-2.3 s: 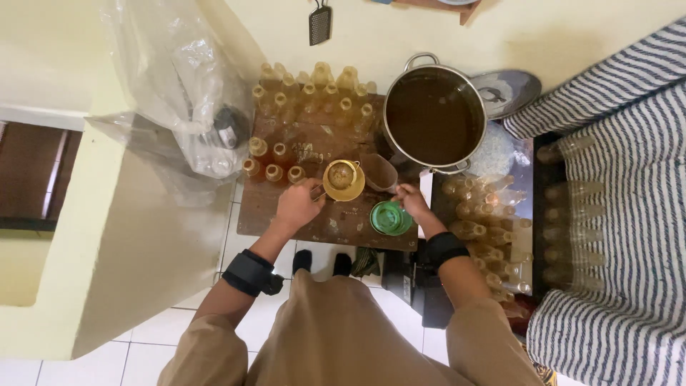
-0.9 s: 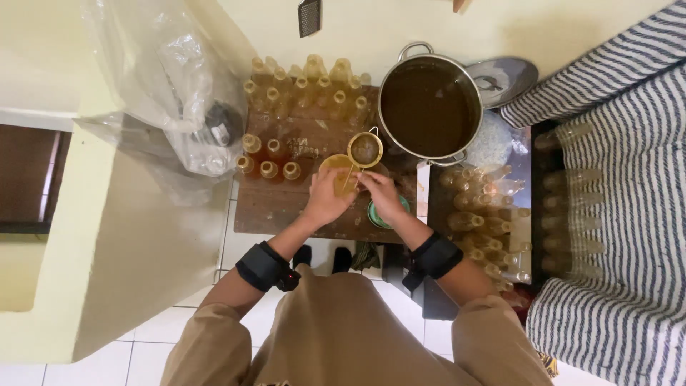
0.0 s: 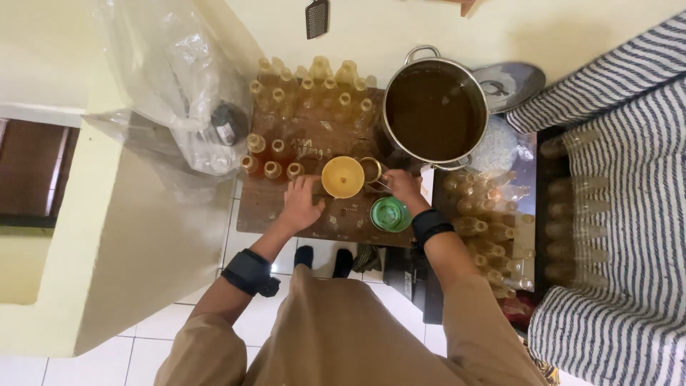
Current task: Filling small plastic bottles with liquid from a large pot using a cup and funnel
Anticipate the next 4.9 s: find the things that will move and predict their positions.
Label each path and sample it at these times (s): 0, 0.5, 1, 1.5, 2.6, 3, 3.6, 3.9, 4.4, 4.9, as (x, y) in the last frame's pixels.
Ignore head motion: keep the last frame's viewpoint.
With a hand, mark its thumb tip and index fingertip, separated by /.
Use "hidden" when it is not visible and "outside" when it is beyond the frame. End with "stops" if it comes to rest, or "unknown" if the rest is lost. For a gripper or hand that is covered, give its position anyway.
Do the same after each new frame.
yellow plastic funnel: (343, 177) (343, 177) (357, 167) (393, 179) (387, 168) stops
small plastic bottle: hidden hidden (338, 183) (342, 185) (341, 183) (339, 179) (302, 146) (299, 150) hidden hidden
left hand: (321, 203)/(318, 177) (323, 204)/(315, 175) (320, 202)/(316, 174) (341, 195)/(340, 170) (310, 187)/(311, 171) (270, 160)/(263, 140) (255, 148)/(250, 132) (251, 148)/(250, 129) (252, 154)/(249, 133) (247, 148)/(248, 130)
right hand: (384, 179)/(384, 181) (382, 186)/(386, 165) (353, 191)/(368, 151) (386, 195)/(406, 159) (344, 195)/(348, 173) (340, 182)/(343, 172) (301, 156)/(307, 143) (299, 155)/(305, 137) (277, 154)/(277, 136) (271, 147)/(274, 141)

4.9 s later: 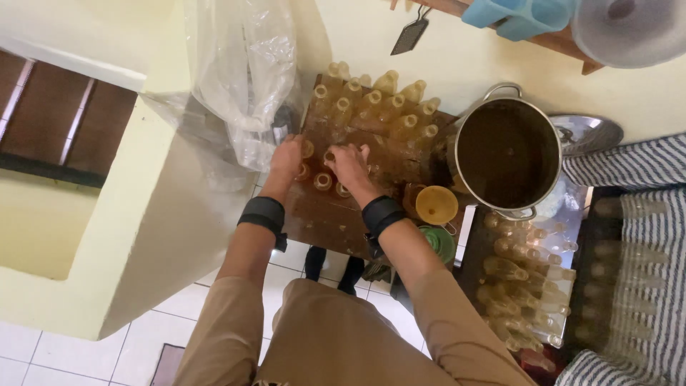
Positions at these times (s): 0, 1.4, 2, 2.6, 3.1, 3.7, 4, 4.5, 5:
yellow plastic funnel: (436, 205) (436, 205) (436, 205) (436, 205) (436, 205) (436, 207) (447, 208) (424, 216) (409, 212)
small plastic bottle: (342, 110) (342, 110) (337, 106) (357, 130) (400, 191) (395, 217) (391, 214) (386, 218) hidden
left hand: (297, 155)/(302, 136) (302, 153)/(299, 135) (313, 152)/(311, 130) (335, 161)/(332, 131) (391, 203)/(401, 179) (393, 230)/(400, 206) (389, 227)/(394, 204) (390, 227)/(394, 202) (385, 217)/(388, 204)
right hand: (327, 162)/(330, 156) (346, 169)/(352, 153) (336, 115)/(342, 92) (355, 134)/(363, 119) (399, 198)/(411, 184) (425, 228)/(460, 199) (434, 225)/(471, 203) (415, 234)/(448, 203) (438, 229)/(446, 220)

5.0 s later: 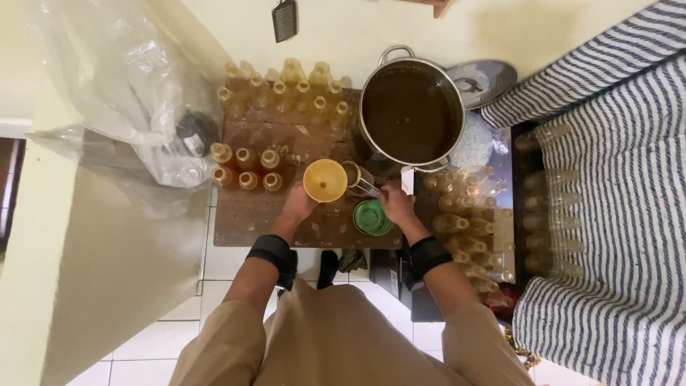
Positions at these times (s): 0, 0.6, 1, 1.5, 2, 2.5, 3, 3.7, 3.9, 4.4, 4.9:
small gold strainer: (349, 174) (356, 169) (347, 148) (317, 149) (310, 175) (313, 178) (320, 175) stops
translucent measuring cup: (358, 180) (358, 180) (358, 180) (358, 180) (355, 176) (360, 170) (394, 185) (435, 120) (422, 118) (392, 121) (410, 126)
left hand: (322, 195)/(322, 182) (307, 213)/(306, 191) (336, 222)/(337, 213) (325, 182)/(329, 178) (295, 193)/(298, 200) (296, 205)/(293, 188) (299, 200)/(297, 186) stops
right hand: (379, 195)/(386, 185) (390, 193)/(386, 192) (383, 187)/(378, 183) (354, 195)/(349, 190) (372, 196)/(376, 184) (378, 183)/(376, 179) (424, 193)/(419, 199) (428, 137)/(434, 137) (413, 136)/(420, 136) (410, 130)/(408, 137) (430, 132)/(427, 142)

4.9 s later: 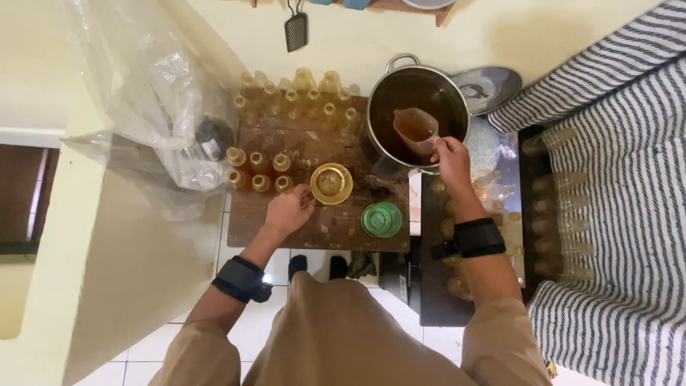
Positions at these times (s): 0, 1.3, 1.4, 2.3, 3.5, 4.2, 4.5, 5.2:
translucent measuring cup: (416, 130) (425, 126) (426, 128) (371, 179) (363, 178) stops
right hand: (436, 138)/(433, 148) (456, 142)/(450, 147) (458, 144)/(453, 150) (400, 179)/(403, 184) (378, 180)/(388, 181) (369, 186)/(380, 186) stops

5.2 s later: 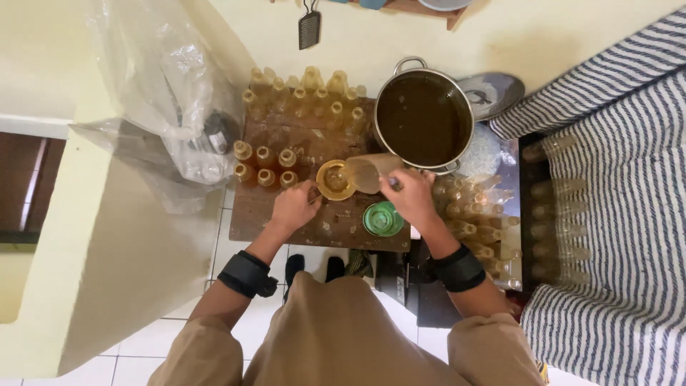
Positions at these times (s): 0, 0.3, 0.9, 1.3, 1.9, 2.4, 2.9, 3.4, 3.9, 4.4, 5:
translucent measuring cup: (372, 173) (396, 152) (445, 128) (426, 133) (428, 121) (433, 127) (434, 124) (419, 127) (417, 131) (417, 129) (422, 149)
right hand: (379, 183)/(388, 185) (428, 162)/(424, 168) (434, 146)/(440, 150) (414, 147)/(422, 147) (450, 132)/(445, 138) (448, 136)/(454, 137) (465, 136)/(459, 144) (447, 151)/(441, 155) (438, 154)/(432, 160) (435, 152)/(426, 159) (447, 172)/(438, 180)

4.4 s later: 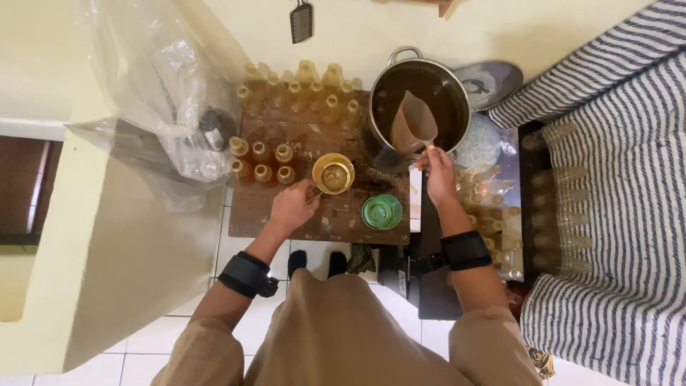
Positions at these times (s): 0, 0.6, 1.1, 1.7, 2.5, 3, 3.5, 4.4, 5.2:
translucent measuring cup: (414, 123) (419, 144) (388, 171) (366, 175) (367, 171) (369, 171) (364, 171) (370, 170) (369, 177)
right hand: (432, 147)/(424, 154) (444, 167)/(436, 175) (420, 179)/(417, 186) (387, 181)/(391, 178) (390, 175)/(396, 170) (390, 173)/(399, 173) (384, 173)/(393, 173) (393, 180)/(387, 183) (390, 190)/(391, 190)

